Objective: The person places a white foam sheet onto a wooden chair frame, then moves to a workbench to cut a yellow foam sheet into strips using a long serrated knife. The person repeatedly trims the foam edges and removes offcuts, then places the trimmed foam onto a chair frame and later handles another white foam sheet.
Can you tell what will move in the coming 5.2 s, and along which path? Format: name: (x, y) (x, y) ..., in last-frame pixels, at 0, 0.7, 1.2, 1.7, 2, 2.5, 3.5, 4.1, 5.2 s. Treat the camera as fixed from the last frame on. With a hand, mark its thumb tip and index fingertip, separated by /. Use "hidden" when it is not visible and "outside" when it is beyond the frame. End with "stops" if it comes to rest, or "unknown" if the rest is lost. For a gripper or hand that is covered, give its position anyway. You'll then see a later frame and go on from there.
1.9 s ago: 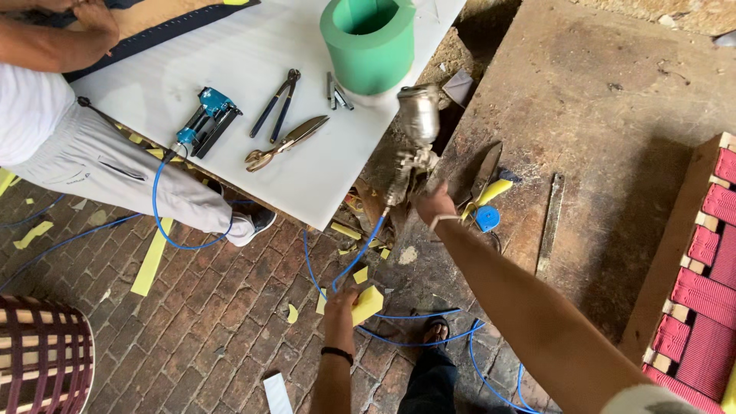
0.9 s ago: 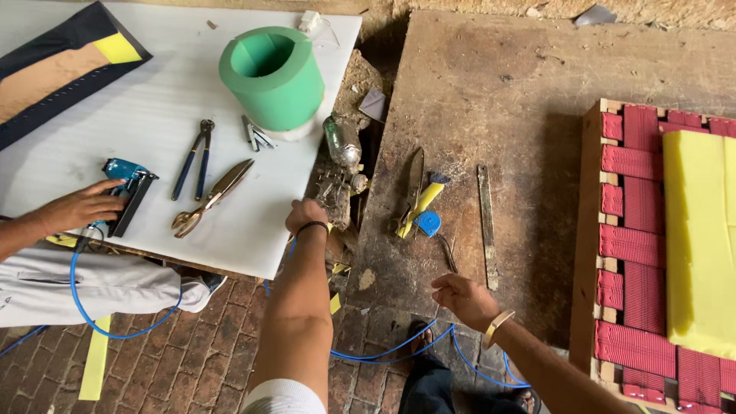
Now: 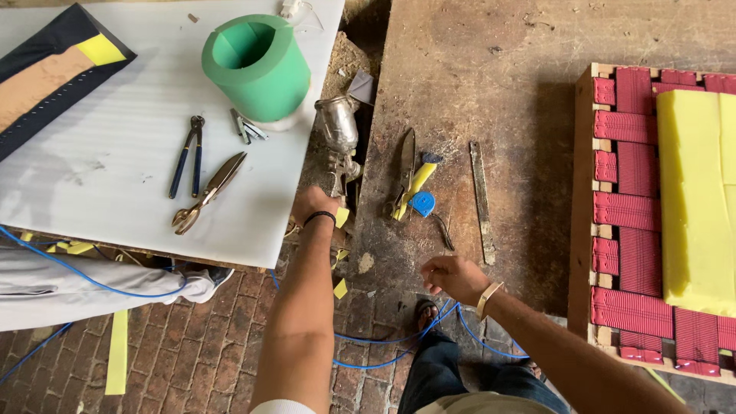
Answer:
metal spray gun: (339, 138) (386, 136) stops
small yellow foam block: (342, 216) (608, 230) outside outside stops
long serrated blade: (481, 202) (481, 202) (481, 202) (481, 202) (481, 202) (481, 202) (485, 198) outside outside
left hand: (344, 201)/(328, 205) (596, 224)/(593, 221) outside outside outside outside (507, 262)/(482, 252) (728, 328)/(714, 321) outside
right hand: (430, 274)/(425, 272) (608, 246)/(595, 237) outside outside outside outside outside outside outside

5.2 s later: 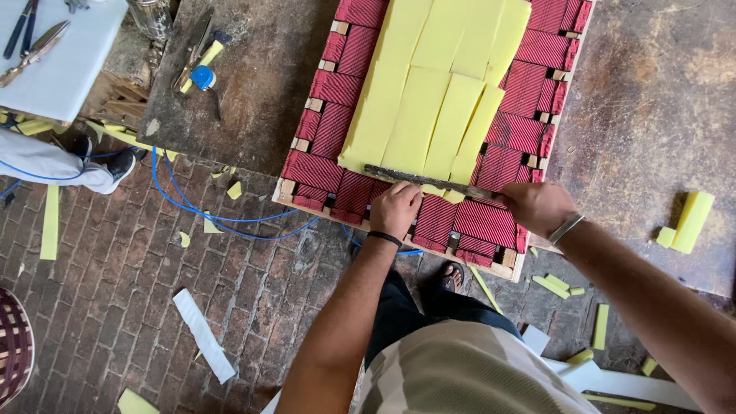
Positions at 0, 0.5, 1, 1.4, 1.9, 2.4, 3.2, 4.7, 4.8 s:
small yellow foam block: (461, 175) (461, 175) (461, 175) (461, 175) (461, 179) (471, 177) (346, 15) stops
long serrated blade: (437, 184) (436, 184) (408, 177) (444, 118) (414, 91) (428, 82) (524, 69) (682, 165) (691, 183)
red webbed chair frame with yellow foam padding: (435, 98) (435, 98) (435, 98) (435, 98) (435, 98) (435, 98) (444, 110) (474, 151) (471, 151)
small yellow foam scrap: hidden (459, 199) (442, 230) (467, 220) stops
left hand: (418, 191)/(416, 189) (419, 194)/(418, 191) (430, 228)/(426, 228) (452, 200)/(440, 198) (458, 195)/(454, 184) (445, 225)/(440, 223) (481, 290)/(493, 228) (365, 190)/(370, 185) (399, 233)/(394, 192)
right hand: (489, 195)/(498, 200) (495, 201)/(504, 209) (468, 199)/(470, 198) (493, 179)/(491, 180) (457, 141)/(460, 150) (474, 142)/(471, 148) (545, 120)/(546, 120) (617, 238)/(608, 244) (629, 243)/(625, 250)

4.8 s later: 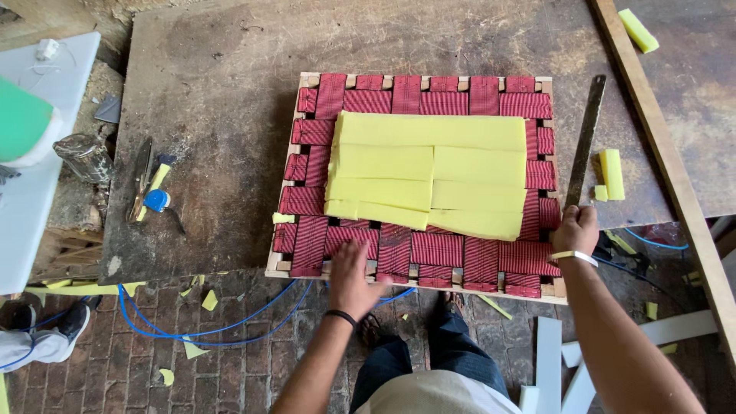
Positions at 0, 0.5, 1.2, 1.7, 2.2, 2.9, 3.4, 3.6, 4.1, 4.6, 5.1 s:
long serrated blade: (585, 144) (460, 194) (400, 133) (413, 201) (303, 231) (276, 246) (308, 244) (339, 237) (329, 241) (353, 241) (375, 240)
red webbed chair frame with yellow foam padding: (416, 182) (374, 154) (344, 141) (346, 155) (350, 165) stops
bunch of yellow foam offcuts: hidden hidden hidden hidden hidden hidden (330, 271) (335, 274) (349, 247) (358, 255) (370, 247)
left hand: (386, 276)/(367, 241) (280, 215)/(271, 196) (358, 284)/(331, 255) (306, 301)/(305, 271) (293, 244)/(300, 253) (291, 249)/(293, 252) (315, 274)/(312, 279) (320, 273)/(316, 279) (322, 248)/(326, 251) (353, 266)/(347, 267) (359, 258)/(350, 242)
right hand: (570, 206)/(570, 212) (477, 253)/(474, 263) (445, 162)/(442, 152) (464, 240)/(465, 239) (358, 224)/(359, 225) (335, 235)/(322, 227) (364, 232)/(352, 226) (391, 224)/(375, 222) (394, 231)/(375, 225) (414, 234)/(399, 228) (431, 230)/(418, 227)

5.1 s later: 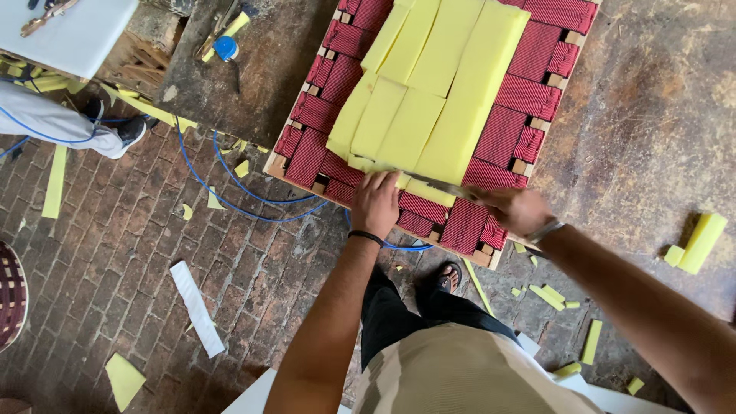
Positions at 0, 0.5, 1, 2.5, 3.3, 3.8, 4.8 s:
long serrated blade: (420, 179) (453, 199) (467, 213) (475, 183) (668, 250) (658, 177) (480, 78)
red webbed chair frame with yellow foam padding: (431, 92) (431, 92) (431, 92) (431, 92) (431, 92) (448, 87) (438, 93)
bunch of yellow foam offcuts: (412, 185) (414, 183) (410, 185) (446, 237) (546, 318) stops
left hand: (395, 188)/(395, 169) (390, 183)/(388, 163) (391, 183)/(388, 166) (416, 232)/(423, 220) (537, 275)/(547, 235) (522, 253)/(539, 197) (477, 260)/(504, 219)
right hand: (480, 199)/(468, 189) (505, 231)/(496, 218) (535, 260)/(520, 239) (450, 252)/(449, 254) (618, 315)/(626, 318) (623, 255)/(626, 255) (521, 116)/(528, 118)

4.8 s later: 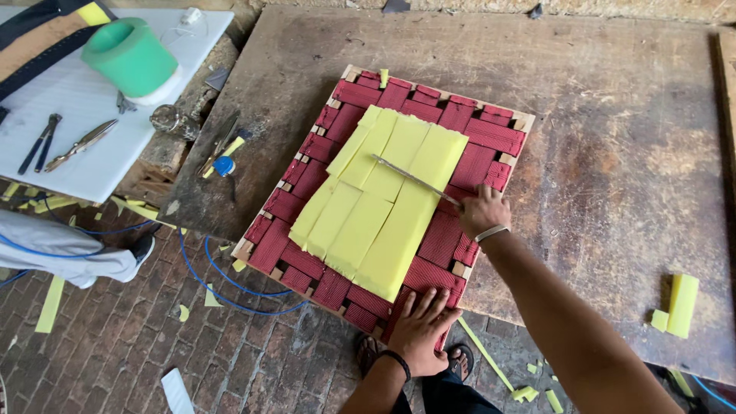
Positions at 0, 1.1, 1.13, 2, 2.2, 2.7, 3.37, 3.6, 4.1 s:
long serrated blade: (419, 182) (384, 163) (375, 157) (356, 113) (358, 109) (354, 123) (348, 129) (349, 131) (372, 96)
red webbed chair frame with yellow foam padding: (383, 201) (372, 204) (374, 205) (388, 216) stops
left hand: (442, 354)/(459, 310) (282, 217)/(271, 202) (282, 218)/(272, 207) (361, 131)/(360, 134) (363, 132)/(362, 136) (362, 130)/(360, 134) (352, 132)/(351, 136) (357, 133)/(354, 132) (367, 142)/(365, 139)
right hand: (459, 210)/(467, 210) (357, 209)/(363, 205) (353, 207)/(360, 202) (348, 151)/(362, 139) (350, 150)/(362, 137) (347, 166)/(356, 149) (345, 177)/(355, 161) (346, 174)/(356, 159) (365, 138)/(385, 139)

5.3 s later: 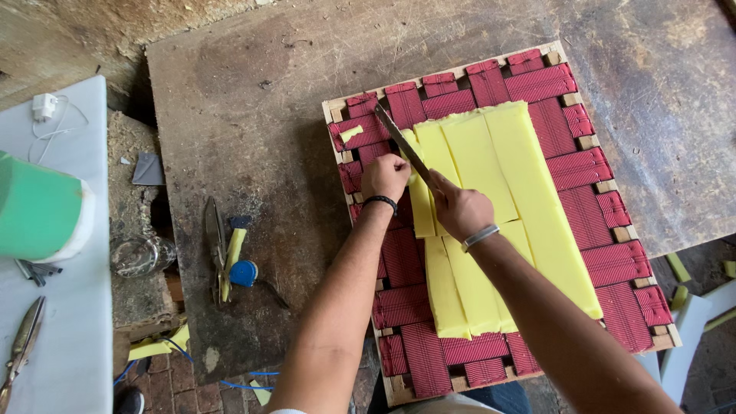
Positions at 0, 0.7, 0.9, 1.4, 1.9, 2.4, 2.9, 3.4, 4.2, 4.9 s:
long serrated blade: (406, 149) (422, 191) (422, 189) (387, 115) (391, 106) (417, 186) (417, 193) (417, 212) (441, 268) (457, 333)
short yellow foam sliver: hidden (408, 183) (406, 183) (388, 212) (369, 241) (332, 263) stops
thin yellow foam strip: hidden hidden hidden hidden hidden (416, 214) (415, 213) (409, 212) (400, 234) (390, 308)
left hand: (407, 165)/(405, 167) (397, 167)/(393, 171) (398, 168)/(391, 169) (407, 168)/(402, 170) (321, 252)/(318, 238) (411, 194)/(402, 192) (408, 188)/(404, 192) (398, 198)/(396, 200) (378, 232)/(374, 233) (379, 267)/(377, 263)
right hand: (439, 193)/(433, 172) (453, 251)/(451, 225) (451, 245)/(451, 219) (406, 152)/(425, 143) (413, 143)/(424, 142) (442, 236)/(442, 216) (441, 248)/(438, 221) (442, 273)/(439, 247) (465, 337)/(464, 308) (477, 393)/(478, 357)

